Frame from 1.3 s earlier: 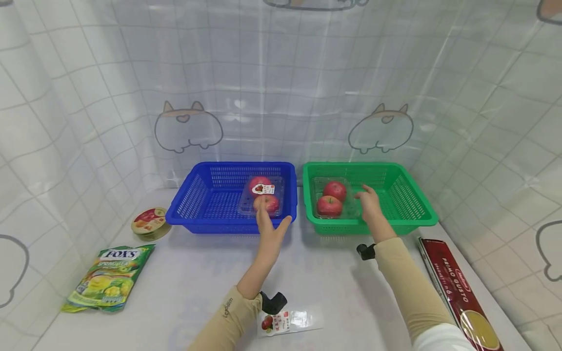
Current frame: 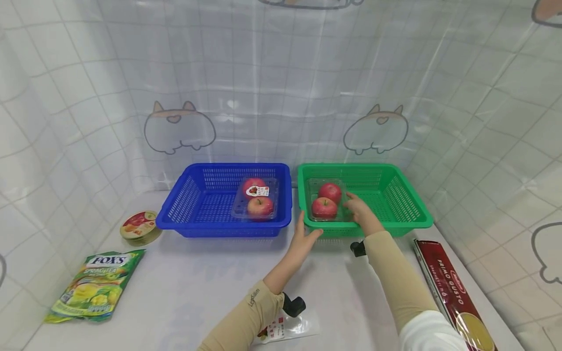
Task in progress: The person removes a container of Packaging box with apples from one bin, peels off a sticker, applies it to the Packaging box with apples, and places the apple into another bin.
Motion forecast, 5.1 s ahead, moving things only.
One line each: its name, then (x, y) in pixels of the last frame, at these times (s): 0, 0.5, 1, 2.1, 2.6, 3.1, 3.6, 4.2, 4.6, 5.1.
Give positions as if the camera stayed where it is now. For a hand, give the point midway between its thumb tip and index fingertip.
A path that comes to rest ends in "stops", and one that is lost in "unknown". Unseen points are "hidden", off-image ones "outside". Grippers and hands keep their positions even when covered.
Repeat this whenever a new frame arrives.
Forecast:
clear plastic box of two red apples: (328, 200) (331, 199) (338, 190) (314, 189) (308, 192) (303, 195) (297, 200) (295, 212) (293, 221) (291, 241)
left hand: (304, 220) (304, 220) (304, 221) (284, 197) (277, 200) (271, 201) (258, 198) (250, 204) (249, 211) (247, 230)
right hand: (338, 199) (341, 194) (353, 190) (327, 191) (317, 197) (320, 200) (336, 183) (319, 198) (320, 210) (320, 230)

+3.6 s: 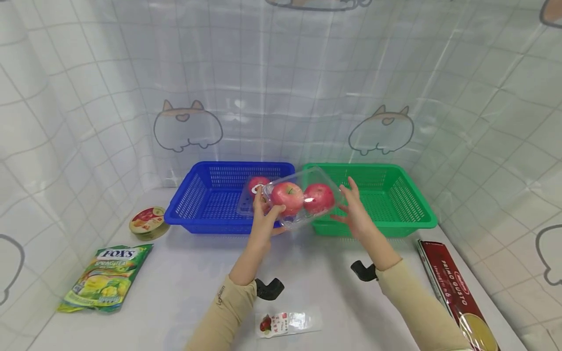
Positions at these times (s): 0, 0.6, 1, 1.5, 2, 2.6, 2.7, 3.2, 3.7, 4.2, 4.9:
clear plastic box of two red apples: (302, 198) (300, 210) (297, 218) (295, 237) (299, 258) stops
left hand: (263, 196) (256, 202) (254, 209) (252, 227) (257, 248) (258, 250) (258, 250) (259, 250) (243, 261) (264, 320) (271, 333)
right hand: (340, 183) (323, 196) (324, 209) (324, 228) (326, 247) (321, 252) (320, 252) (320, 250) (330, 245) (293, 279) (271, 321)

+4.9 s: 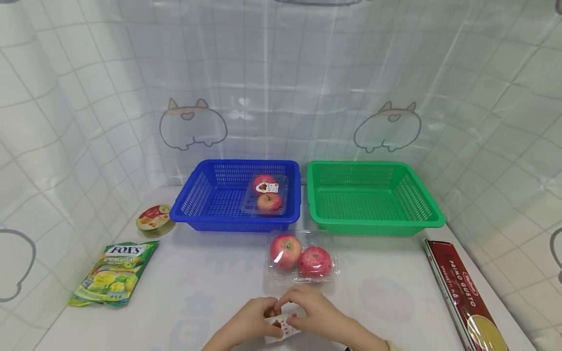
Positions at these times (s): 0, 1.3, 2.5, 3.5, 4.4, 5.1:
white fruit label sticker: (283, 327) (291, 321) (302, 251) stops
left hand: (274, 331) (265, 310) (257, 279) (289, 258) (290, 252) (285, 247)
right hand: (274, 319) (276, 317) (300, 245) (299, 243) (298, 249) (305, 246)

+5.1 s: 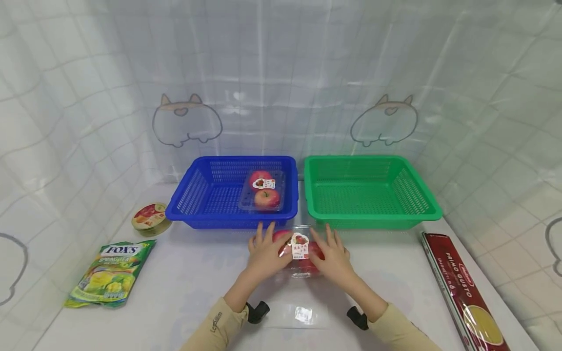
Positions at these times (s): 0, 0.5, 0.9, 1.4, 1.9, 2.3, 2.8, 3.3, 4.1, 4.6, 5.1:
clear plastic box of two red apples: (299, 253) (299, 252) (299, 253) (297, 256) (296, 262) (298, 273) (298, 286) (295, 276) (271, 238) (260, 229) (236, 206)
white fruit label sticker: (300, 247) (300, 246) (300, 246) (298, 249) (297, 255) (299, 265) (299, 276) (298, 264) (270, 227) (259, 220) (236, 197)
left hand: (283, 244) (265, 240) (266, 243) (265, 245) (257, 249) (253, 248) (265, 261) (261, 257) (234, 237) (220, 232) (182, 217)
right hand: (303, 243) (318, 236) (318, 239) (317, 241) (320, 241) (316, 238) (306, 241) (307, 229) (289, 230) (277, 227) (253, 203)

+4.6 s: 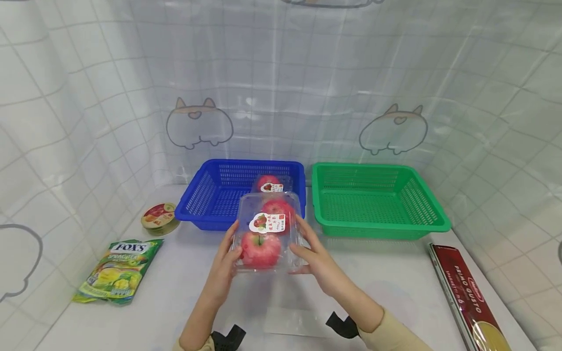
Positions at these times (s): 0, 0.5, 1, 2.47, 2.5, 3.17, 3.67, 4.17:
clear plastic box of two red apples: (269, 232) (246, 208) (225, 187) (225, 199) stops
white fruit label sticker: (268, 223) (246, 199) (225, 177) (226, 192) stops
left hand: (229, 233) (191, 218) (171, 215) (179, 219) (179, 219) (179, 219) (180, 220) (195, 215)
right hand: (285, 231) (262, 206) (236, 183) (230, 194) (230, 195) (231, 200) (236, 192) (258, 187)

